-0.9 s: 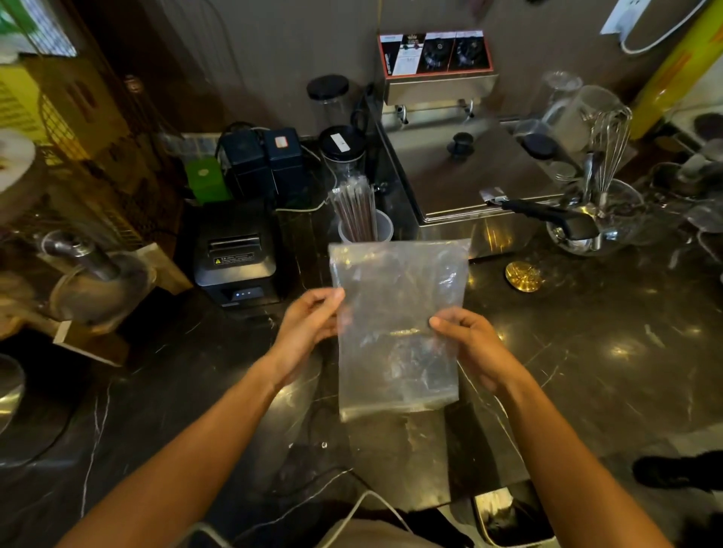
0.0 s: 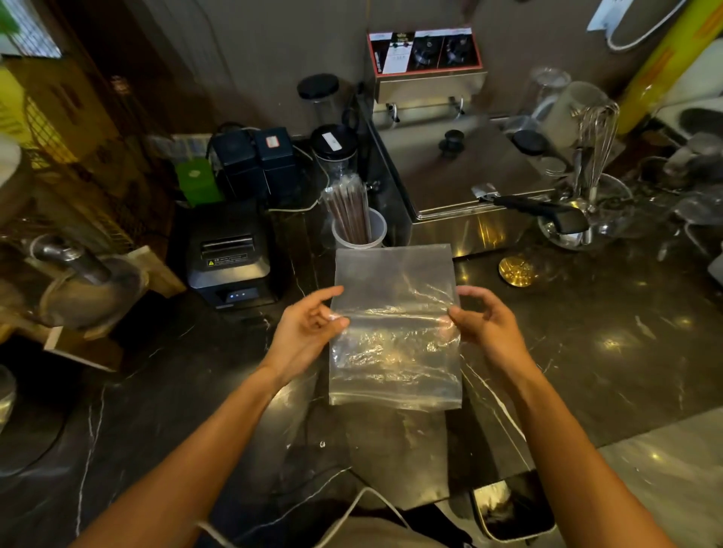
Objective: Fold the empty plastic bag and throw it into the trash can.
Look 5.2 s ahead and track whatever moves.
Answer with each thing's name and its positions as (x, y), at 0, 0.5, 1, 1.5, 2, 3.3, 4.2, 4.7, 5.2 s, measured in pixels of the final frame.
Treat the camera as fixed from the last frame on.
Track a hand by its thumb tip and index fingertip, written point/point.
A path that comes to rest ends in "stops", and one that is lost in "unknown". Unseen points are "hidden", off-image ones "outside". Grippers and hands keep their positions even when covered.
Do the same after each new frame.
clear plastic bag: (395, 328) (382, 334) (379, 345) (404, 306) (391, 330) (408, 350) (490, 377) (592, 501) outside
left hand: (344, 325)/(342, 291) (335, 309)/(341, 306) (359, 294)/(358, 292) (356, 309)/(366, 311) (371, 320)/(377, 315) (376, 323)/(393, 316) (471, 374)/(472, 360) (559, 479)/(557, 473) (598, 546)/(588, 531)
right hand: (453, 312)/(454, 289) (444, 320)/(443, 305) (409, 343)/(405, 335) (433, 320)/(422, 321) (419, 326)/(413, 333) (440, 352)/(427, 344) (516, 400)/(510, 402) outside/(618, 540) outside

